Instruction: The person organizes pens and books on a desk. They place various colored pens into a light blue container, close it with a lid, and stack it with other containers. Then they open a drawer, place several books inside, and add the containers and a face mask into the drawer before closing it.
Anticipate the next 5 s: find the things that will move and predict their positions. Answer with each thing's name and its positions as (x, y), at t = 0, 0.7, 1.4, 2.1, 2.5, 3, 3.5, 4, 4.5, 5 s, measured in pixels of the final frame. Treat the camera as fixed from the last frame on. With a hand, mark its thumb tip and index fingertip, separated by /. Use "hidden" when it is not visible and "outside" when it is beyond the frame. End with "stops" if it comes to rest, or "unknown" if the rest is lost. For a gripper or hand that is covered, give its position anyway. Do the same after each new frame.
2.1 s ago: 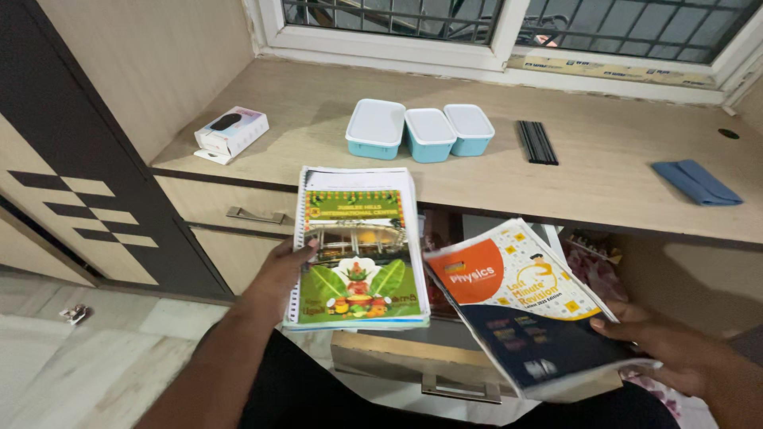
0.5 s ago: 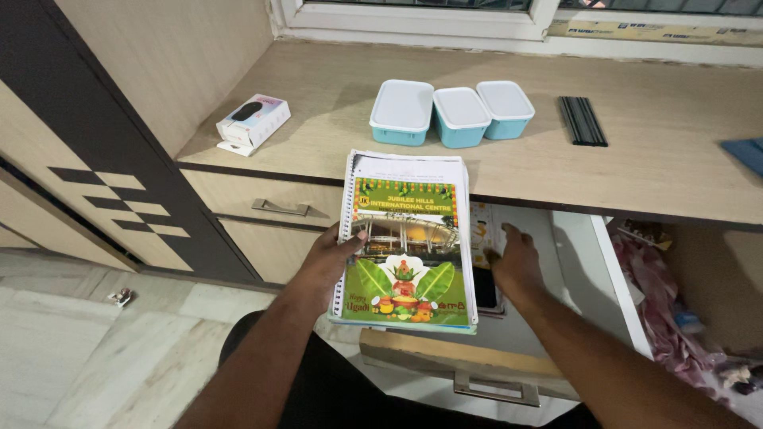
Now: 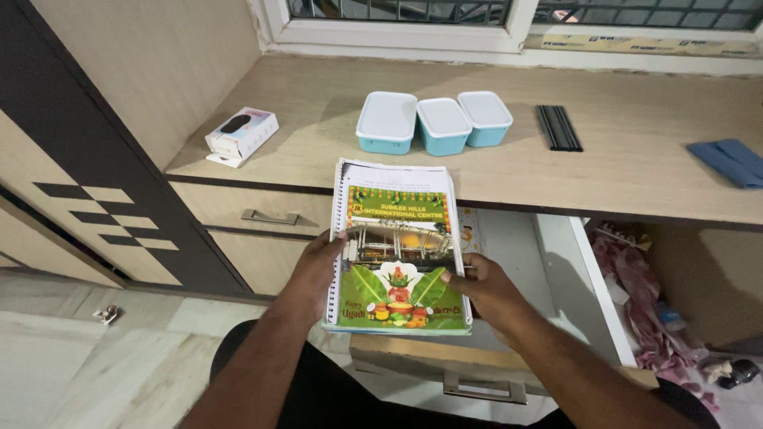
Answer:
green festival booklet: (399, 257) (421, 260) (486, 283) (458, 240) (451, 228) (395, 282) (395, 282) (395, 282) (395, 282) hidden
white spiral-bound notebook: (397, 178) (406, 176) (350, 239) (339, 199) (344, 200) (384, 204) (492, 239) (494, 288) (485, 299) (466, 245)
blue photo brochure: hidden hidden hidden hidden hidden hidden (365, 224) (358, 188) (402, 192) (388, 209)
left hand: (343, 233)/(359, 233) (364, 233)/(372, 226) (318, 227)/(314, 213) (285, 198)/(293, 191) (291, 201)/(307, 197) (321, 197)/(340, 202) (339, 200)/(350, 196) (294, 179)/(308, 170) (344, 173)/(356, 173) (339, 203)/(349, 196)
right hand: (444, 275)/(446, 268) (478, 272)/(471, 278) (513, 292)/(512, 285) (468, 250)/(460, 245) (452, 244)/(459, 242) (475, 223)/(445, 244) (506, 271)/(501, 269) (523, 288)/(522, 275) (524, 293)/(519, 283) (475, 242)/(470, 236)

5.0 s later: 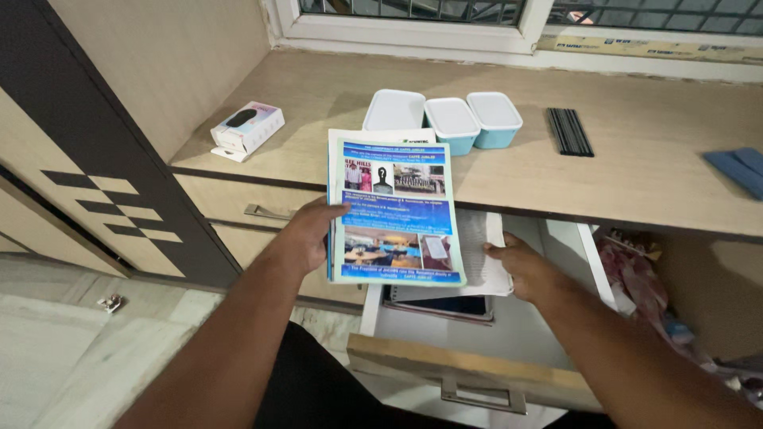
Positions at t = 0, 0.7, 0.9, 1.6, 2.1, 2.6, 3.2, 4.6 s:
white spiral-bound notebook: (477, 254) (472, 275) (420, 288) (420, 288) (420, 288) (420, 288) hidden hidden
blue photo brochure: (397, 212) (407, 227) (412, 227) (475, 236) (530, 305) (477, 266) hidden (415, 293)
white SLM mixer brochure: (381, 136) (346, 200) (346, 199) (378, 216) (359, 158) (349, 157) (419, 222) (502, 254)
blue and yellow chemistry book: hidden hidden hidden (331, 284) (292, 231) (292, 240) (347, 217) (368, 218)
left hand: (349, 205)/(358, 198) (358, 215)/(362, 212) (362, 214)/(365, 211) (360, 213)/(365, 198) (308, 162)/(310, 148) (298, 165)/(302, 150) (371, 217)/(372, 204) (339, 205)/(337, 179)
right hand: (483, 249)/(479, 242) (475, 239)/(478, 236) (484, 225)/(465, 241) (522, 263)/(520, 251) (579, 311)/(576, 306) (520, 278)/(514, 272) (478, 239)/(471, 239) (556, 263)/(565, 250)

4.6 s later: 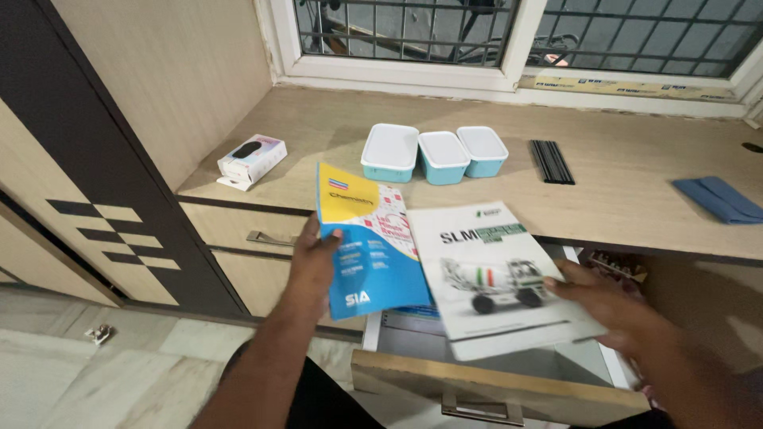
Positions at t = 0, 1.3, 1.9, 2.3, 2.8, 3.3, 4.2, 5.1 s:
white SLM mixer brochure: (495, 276) (444, 279) (442, 263) (441, 248) (441, 248) hidden hidden hidden
blue and yellow chemistry book: (370, 244) (328, 224) (408, 237) (454, 340) (457, 299) (441, 274) (431, 253) (435, 256)
left hand: (343, 232)/(341, 208) (285, 229)/(296, 206) (373, 230)/(378, 203) (403, 314)/(402, 278) (418, 304)/(426, 280) (435, 330)/(430, 279) (442, 299)/(440, 268) (379, 168)/(378, 167)
right hand: (544, 285)/(553, 273) (472, 284)/(478, 276) (471, 285)/(463, 286) (530, 350)/(513, 338) (499, 310)/(499, 291) (470, 293)/(473, 267) (449, 300)/(451, 272) (454, 304)/(445, 291)

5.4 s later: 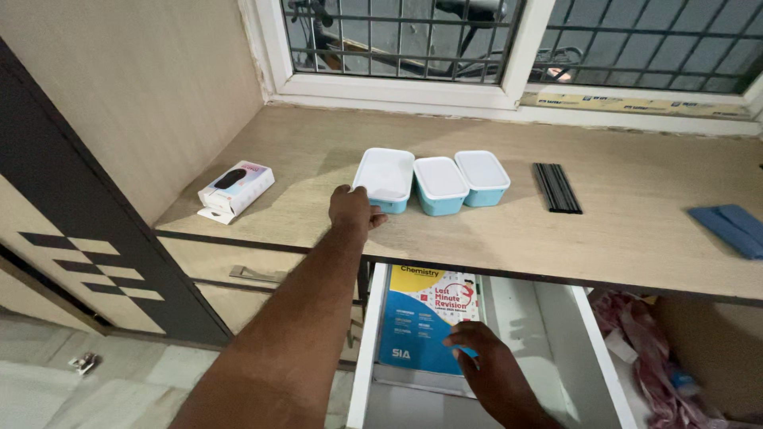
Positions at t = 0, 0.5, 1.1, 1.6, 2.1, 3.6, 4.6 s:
large light blue lidded container: (384, 180) (375, 183) (364, 274) (472, 374) (457, 312) (431, 275) (431, 275)
left hand: (362, 190)/(354, 187) (356, 197)/(354, 193) (315, 285)/(322, 273) (421, 335)/(424, 325) (435, 323)/(404, 292) (434, 296)/(417, 276) (250, 185)/(202, 159)
right hand: (454, 354)/(446, 342) (458, 358)/(451, 346) (472, 321)/(454, 326) (521, 335)/(498, 350) (490, 302)/(485, 312) (457, 294)/(469, 281) (440, 341)/(444, 325)

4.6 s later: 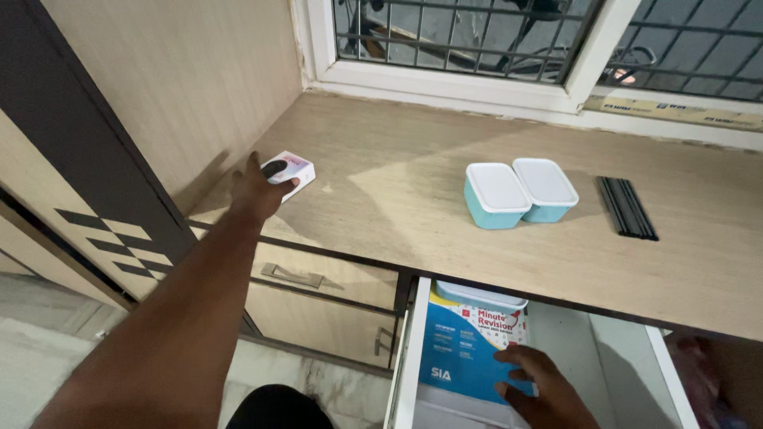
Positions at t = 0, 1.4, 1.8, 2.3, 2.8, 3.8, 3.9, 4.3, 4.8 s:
computer mouse box: (286, 174) outside outside outside outside stops
small light blue lidded container: (496, 195) (496, 195) (496, 195) (496, 195) (496, 195) (502, 196) (503, 195) (494, 211) (511, 287)
left hand: (296, 184)/(250, 153) outside/(497, 388) outside/(478, 403) outside outside/(483, 415) (501, 195)/(466, 187) (498, 195)/(468, 186) (490, 218)/(481, 207) (486, 276)/(487, 274)
right hand: (496, 378)/(499, 358) (535, 423)/(533, 394) outside/(522, 426) outside (523, 423)/(532, 415) (529, 237)/(535, 203) (523, 238)/(531, 201) (519, 258)/(524, 226) (553, 295)/(541, 303)

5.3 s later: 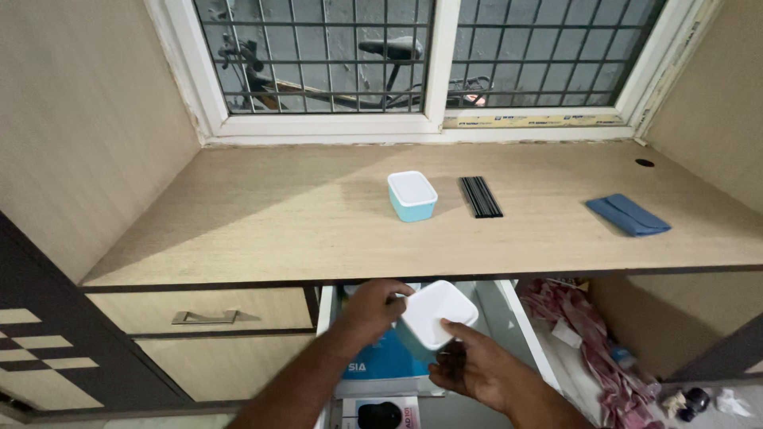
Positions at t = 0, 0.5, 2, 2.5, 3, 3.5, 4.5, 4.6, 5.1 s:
small light blue lidded container: (436, 318) (467, 314) (449, 286) stops
small light blue lidded container: (412, 195) (412, 195) (412, 195) (412, 195) (413, 190) (415, 188) (457, 295) (461, 310) (462, 317)
left hand: (406, 303)/(410, 296) (433, 371)/(434, 341) (418, 335)/(423, 310) (410, 242)/(402, 219) (417, 215)/(394, 188) (418, 205)/(409, 189) (421, 281)/(438, 271) (428, 293)/(445, 286) (448, 328)/(438, 298)
right hand: (444, 320)/(442, 347) (465, 319)/(464, 321) (440, 298)/(436, 302) (432, 252)/(425, 239) (422, 213)/(435, 185) (421, 207)/(425, 190) (463, 303)/(454, 329) (466, 322)/(456, 344) (465, 335)/(455, 339)

